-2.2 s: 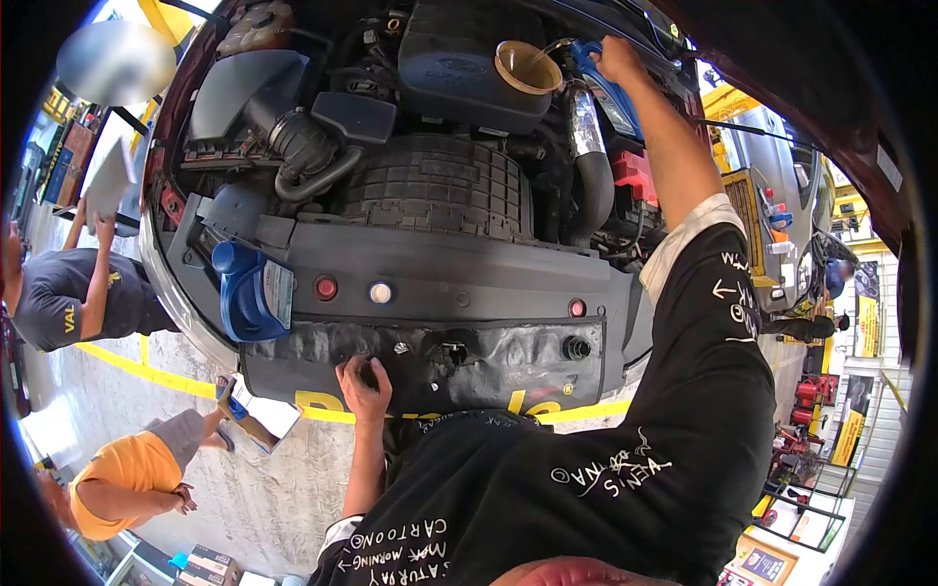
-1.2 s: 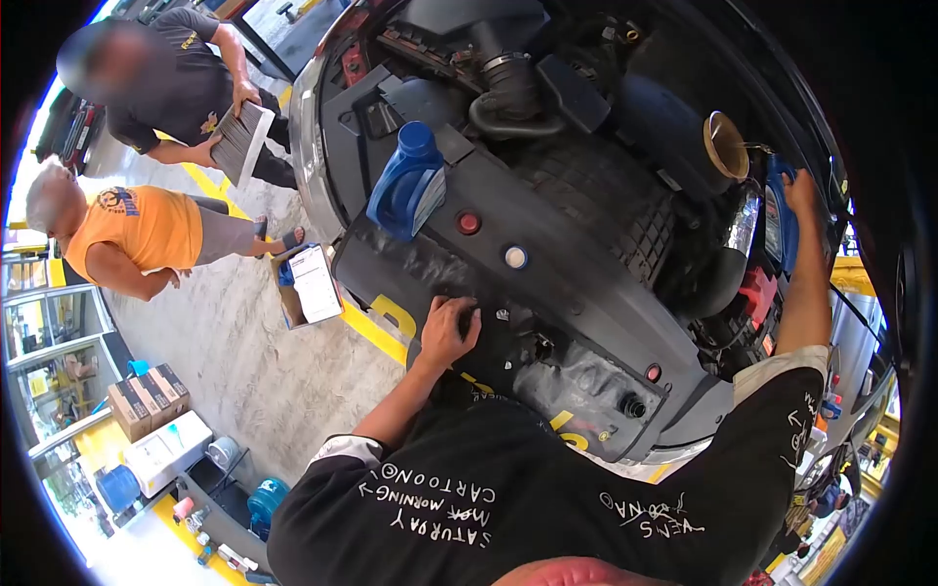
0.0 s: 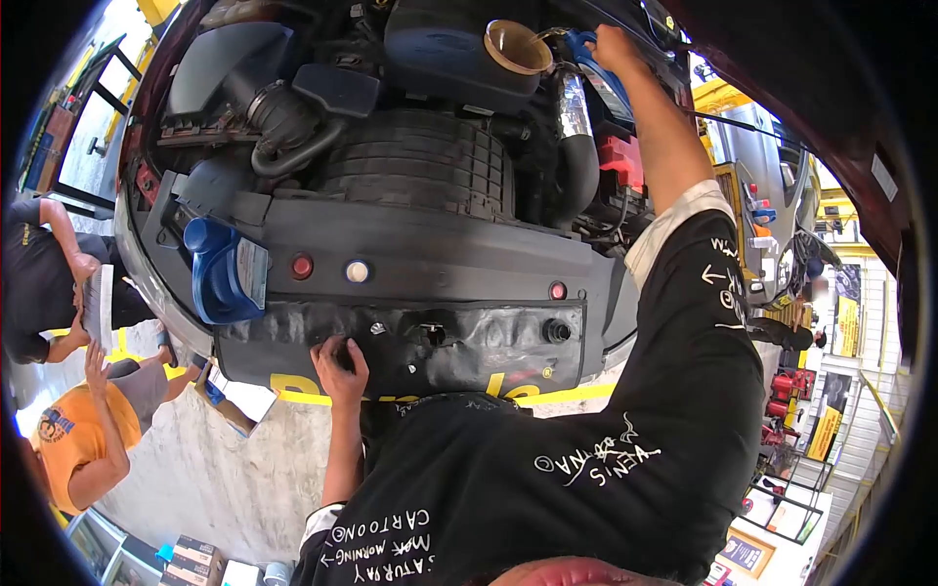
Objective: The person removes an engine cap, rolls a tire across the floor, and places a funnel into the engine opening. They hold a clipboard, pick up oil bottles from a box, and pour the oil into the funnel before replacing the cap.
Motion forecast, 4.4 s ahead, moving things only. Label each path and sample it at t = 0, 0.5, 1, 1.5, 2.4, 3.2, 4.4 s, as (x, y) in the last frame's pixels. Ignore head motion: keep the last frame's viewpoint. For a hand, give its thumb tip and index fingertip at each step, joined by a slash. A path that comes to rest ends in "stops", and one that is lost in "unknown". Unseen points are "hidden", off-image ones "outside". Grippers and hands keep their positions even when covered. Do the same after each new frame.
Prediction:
blue oil bottle: (604, 76) (609, 75) (609, 73) (613, 71) (617, 66) (632, 58) (638, 53)

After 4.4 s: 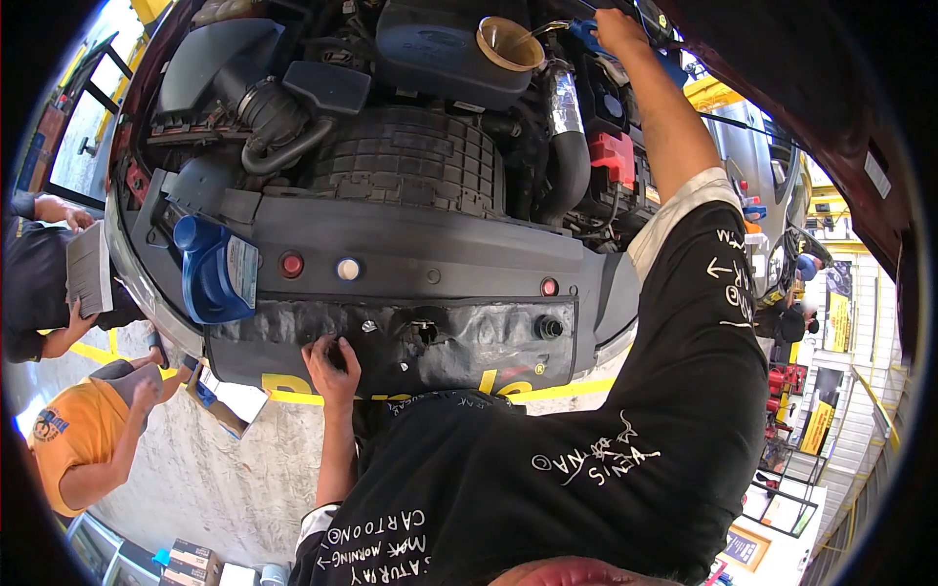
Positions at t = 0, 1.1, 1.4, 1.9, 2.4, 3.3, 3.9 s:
blue oil bottle: (630, 50) (634, 41) (634, 30) (623, 0) outside outside outside
right hand: (594, 31)/(601, 23) (602, 22)/(602, 22) (598, 10)/(598, 13) (577, 0)/(580, 2) outside outside outside

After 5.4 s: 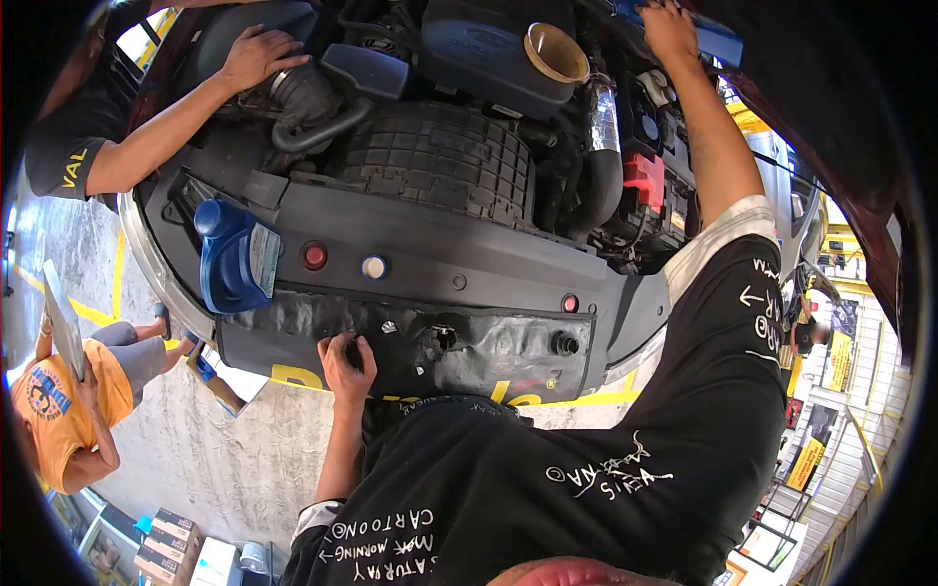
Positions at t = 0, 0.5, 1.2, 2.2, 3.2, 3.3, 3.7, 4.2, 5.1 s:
blue oil bottle: (689, 31) (678, 12) (654, 19) (641, 26) (635, 82) (632, 77) (647, 180) (517, 405) (503, 467)
blue bottle cap with white liner: (374, 267) (374, 267) (374, 267) (374, 267) (374, 267) (374, 267) (382, 267) (461, 401) (447, 440)
black engine cap: (353, 355) (353, 353) (353, 353) hidden (349, 334) (353, 326) (370, 293) (442, 452) (456, 495)
right hand: (656, 28)/(653, 20) (637, 21)/(636, 13) (612, 30)/(610, 27) (603, 45)/(601, 38) (643, 43)/(661, 50) (655, 47)/(673, 62) (693, 173)/(697, 160) (538, 403)/(534, 388) (521, 461)/(512, 457)

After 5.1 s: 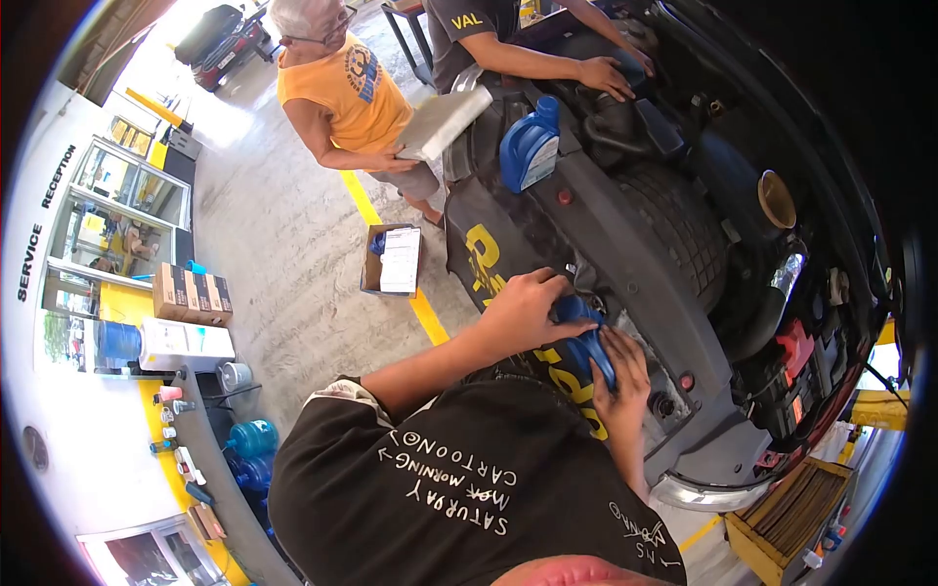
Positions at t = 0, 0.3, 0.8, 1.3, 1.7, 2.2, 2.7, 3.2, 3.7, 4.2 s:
blue oil bottle: (589, 349) (589, 363) (583, 350) (602, 331) (592, 347) (597, 336) (607, 311) (566, 251) (552, 246) (560, 234)
blue oil bottle: (531, 146) (531, 146) (531, 146) (531, 146) (531, 146) (531, 146) (531, 146) (530, 144) (588, 177) (658, 335)
blue bottle cap with white liner: (567, 308) (584, 308) (570, 286) (604, 267) (586, 274) (593, 261) (648, 249) (595, 198) (590, 197) (585, 195)
black engine cap: (558, 302) (550, 314) (553, 283) (556, 251) hidden hidden hidden hidden hidden hidden
blue bottle cap: (548, 105) (548, 105) (548, 105) (548, 105) (548, 105) (548, 105) (548, 105) (550, 104) (616, 123) (745, 281)
left hand: (578, 329)/(572, 296) (581, 331)/(599, 295) (580, 304)/(598, 272) (586, 266)/(592, 215) (610, 290)/(618, 281) (611, 268)/(616, 257) (553, 162)/(547, 136) (536, 126)/(516, 122) (583, 157)/(557, 153) (628, 285)/(637, 248)
right hand: (601, 364)/(606, 337) (605, 356)/(612, 336) (592, 337)/(601, 320) (620, 319)/(631, 306) (610, 324)/(617, 305) (610, 316)/(619, 296) (640, 299)/(649, 295) (606, 226)/(611, 230) (547, 230)/(624, 188) (600, 371)/(669, 328)

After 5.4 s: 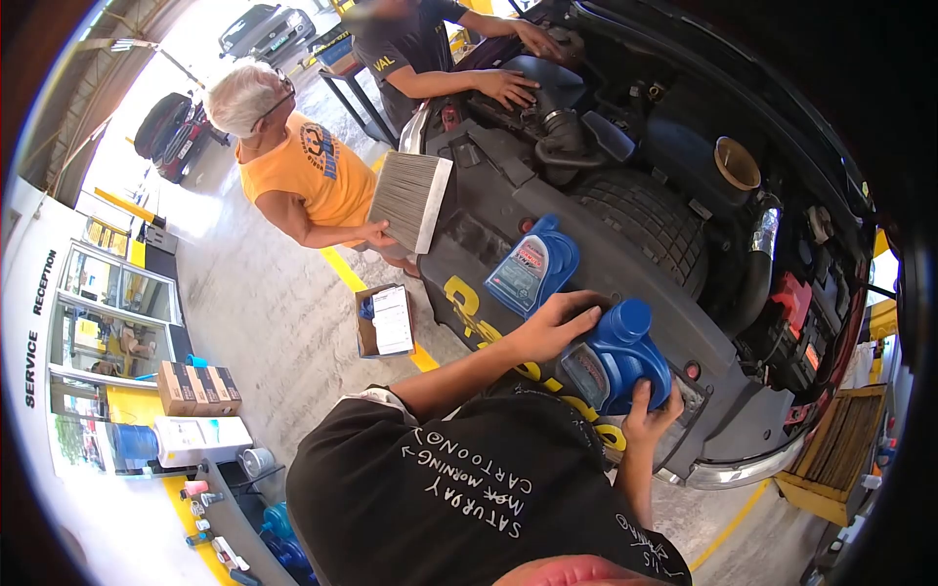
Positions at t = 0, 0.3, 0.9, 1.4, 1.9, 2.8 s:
blue bottle cap: (632, 316) (592, 330) (613, 323) (617, 323) (620, 323) (617, 337)
left hand: (599, 314)/(612, 304) (612, 352)/(638, 313) (632, 342)/(646, 331) (623, 346)/(631, 315) (619, 354)/(630, 326) (622, 362)/(637, 342)
right hand: (635, 381)/(662, 364) (622, 383)/(632, 370) (623, 379)/(628, 368) (630, 384)/(638, 375) (629, 379)/(636, 369) (622, 385)/(633, 362)

